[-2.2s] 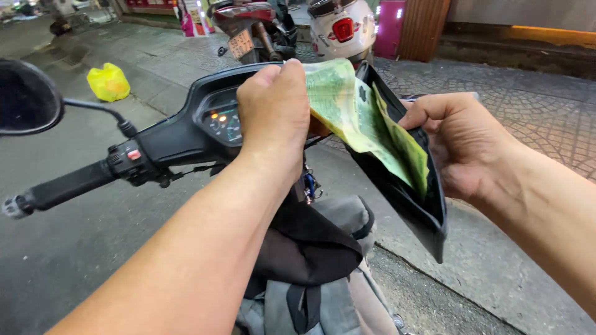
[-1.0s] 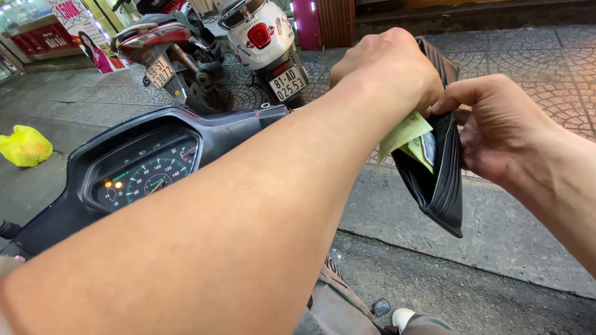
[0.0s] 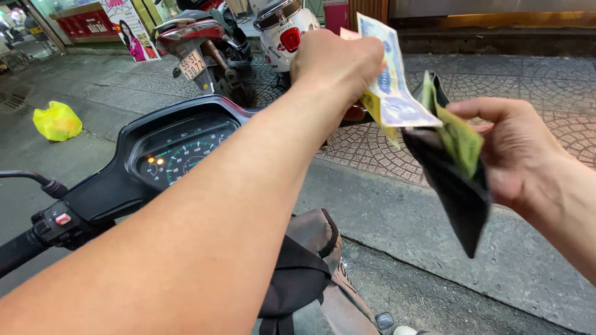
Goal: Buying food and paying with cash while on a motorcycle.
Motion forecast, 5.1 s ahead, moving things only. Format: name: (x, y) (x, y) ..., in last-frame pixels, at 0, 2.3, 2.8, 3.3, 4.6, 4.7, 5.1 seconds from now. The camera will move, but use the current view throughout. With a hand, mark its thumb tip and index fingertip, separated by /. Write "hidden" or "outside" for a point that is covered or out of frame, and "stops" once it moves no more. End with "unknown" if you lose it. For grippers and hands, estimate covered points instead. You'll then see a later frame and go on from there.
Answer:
green 100,000 dong banknote: (378, 114) (329, 133) (330, 154) (368, 148) (182, 135) (183, 137) (183, 197)
blue 5,000 dong banknote: (391, 82) (303, 72) (318, 96) (351, 80) (235, 160) (237, 156) (214, 175)
left hand: (373, 57)/(361, 65) (277, 83)/(311, 75) (277, 101)/(303, 94) (325, 80)/(336, 82) (206, 142)/(207, 147) (207, 146)/(207, 148) (180, 162)/(181, 168)

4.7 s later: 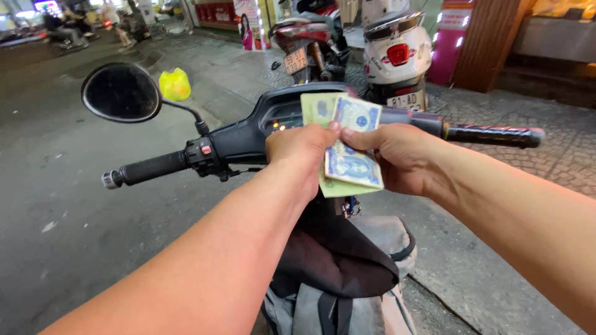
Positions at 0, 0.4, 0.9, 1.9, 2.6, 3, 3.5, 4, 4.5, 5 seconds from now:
green 100,000 dong banknote: (319, 112) (301, 161) (308, 174) (391, 202) (405, 121) (421, 114) (385, 111) (352, 132) (325, 164) (296, 152)
blue 5,000 dong banknote: (354, 142) (328, 152) (311, 146) (391, 148) (409, 151) (405, 143) (381, 136) (356, 156) (358, 164) (380, 152)
left hand: (335, 125)/(330, 127) (312, 131)/(307, 137) (301, 133)/(313, 134) (403, 126)/(430, 133) (385, 173)/(392, 180) (378, 147)/(375, 144) (337, 136)/(342, 140) (315, 164)/(315, 159) (348, 176)/(349, 168) (301, 153)/(322, 155)
right hand: (344, 132)/(332, 133) (324, 144)/(313, 149) (306, 136)/(295, 148) (412, 117)/(407, 131) (431, 131)/(426, 132) (440, 140)/(432, 141) (414, 128)/(410, 136) (389, 147)/(381, 154) (350, 149)/(349, 147) (384, 148)/(372, 155)

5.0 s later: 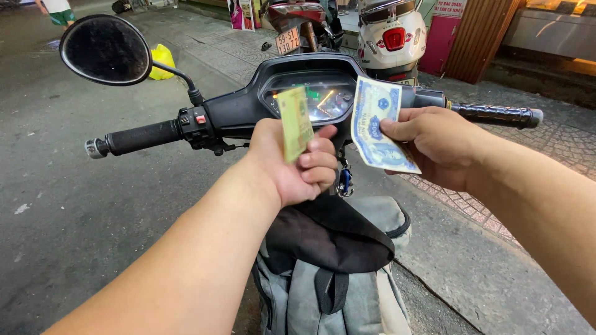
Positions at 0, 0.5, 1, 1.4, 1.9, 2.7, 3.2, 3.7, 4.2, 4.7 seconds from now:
green 100,000 dong banknote: (295, 123) (285, 136) (315, 123) (343, 142) (324, 119) (330, 110) (368, 106) (377, 116) (376, 134) (356, 169)
blue 5,000 dong banknote: (380, 126) (344, 127) (362, 131) (394, 127) (369, 163) (374, 155) (372, 132) (371, 154) (382, 129) (389, 135)
left hand: (300, 124)/(322, 127) (331, 132)/(309, 149) (335, 125)/(349, 133) (341, 157)/(345, 153) (338, 118)/(352, 138) (352, 144)/(350, 144) (348, 144)/(352, 133) (356, 129)/(354, 125) (398, 128)/(410, 141) (413, 129)/(411, 159)
right hand: (384, 121)/(372, 129) (347, 116)/(331, 131) (368, 123)/(361, 122) (389, 106)/(372, 112) (341, 141)/(338, 154) (361, 143)/(364, 158) (393, 106)/(387, 110) (395, 130)/(391, 133) (415, 94)/(409, 99) (418, 106)/(416, 124)

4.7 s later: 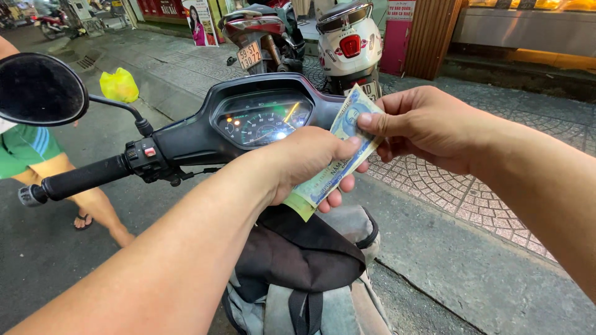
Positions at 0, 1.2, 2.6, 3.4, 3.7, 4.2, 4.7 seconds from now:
green 100,000 dong banknote: (312, 186) (336, 134) (335, 135) (338, 132) (369, 103) (378, 100) (375, 108)
blue 5,000 dong banknote: (339, 149) (341, 112) (339, 111) (342, 109) (344, 100) (355, 97) (361, 106)
left hand: (361, 141)/(363, 171) (375, 123)/(354, 154) (369, 114)/(343, 155) (370, 113)/(346, 150) (383, 118)/(365, 136) (393, 124)/(385, 128) (378, 129)/(378, 118)
right hand: (362, 119)/(364, 135) (369, 122)/(364, 137) (371, 113)/(363, 137) (375, 117)/(368, 140) (381, 120)/(377, 136) (393, 118)/(382, 137) (381, 123)/(371, 144)

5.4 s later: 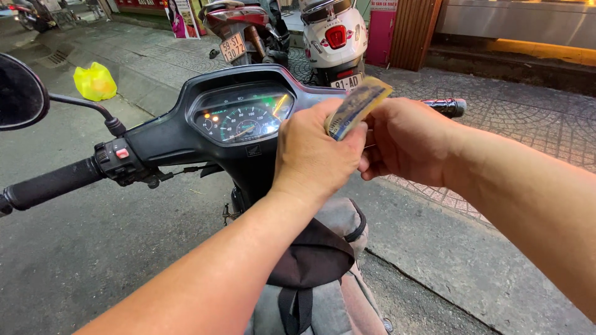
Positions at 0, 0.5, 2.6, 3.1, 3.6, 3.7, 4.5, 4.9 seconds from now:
clear plastic bag of food: hidden hidden hidden outside outside outside (520, 191) (411, 194)
bunch of yellowish 10,000 dong banknotes: hidden hidden outside outside outside outside outside (518, 162)
left hand: (363, 125)/(366, 117) (371, 131)/(372, 118) (497, 101)/(497, 106) (491, 95)/(489, 101) (488, 96)/(486, 94) (503, 92)/(481, 74) (542, 139)/(496, 150) (450, 89)/(423, 122)

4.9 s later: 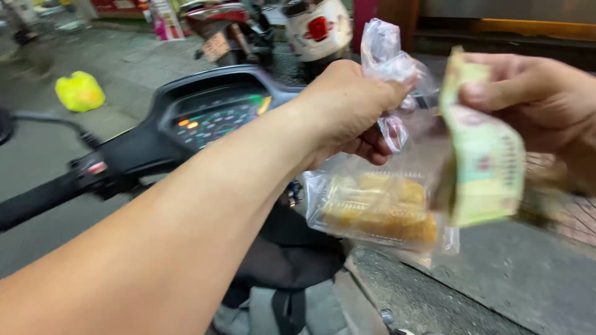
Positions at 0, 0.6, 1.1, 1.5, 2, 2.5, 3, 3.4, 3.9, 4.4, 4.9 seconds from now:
clear plastic bag of food: (382, 186) (156, 265) (94, 320) (110, 302) (184, 273) (209, 244) (205, 243) (199, 250) (186, 264) (162, 289) (162, 289)
bunch of yellowish 10,000 dong banknotes: (480, 149) (198, 162) (96, 224) (174, 239) (207, 235) (231, 228) (227, 230) (192, 235) (95, 209) (116, 256) hidden
left hand: (419, 79)/(398, 113) (77, 170)/(72, 207) (62, 197)/(94, 221) (39, 220)/(42, 234) (178, 224)/(184, 225) (235, 204)/(238, 205) (231, 220)/(228, 226) (165, 207)/(190, 218) (172, 195)/(202, 173) (164, 200)/(186, 191) (28, 181)/(45, 174)
right hand: (473, 89)/(458, 87) (214, 94)/(206, 104) (116, 159)/(107, 160) (182, 204)/(174, 207) (213, 215)/(215, 215) (226, 221)/(233, 216) (222, 224)/(228, 219) (199, 215)/(205, 215) (149, 158)/(165, 144) (146, 236)/(137, 235) (387, 122)/(369, 100)

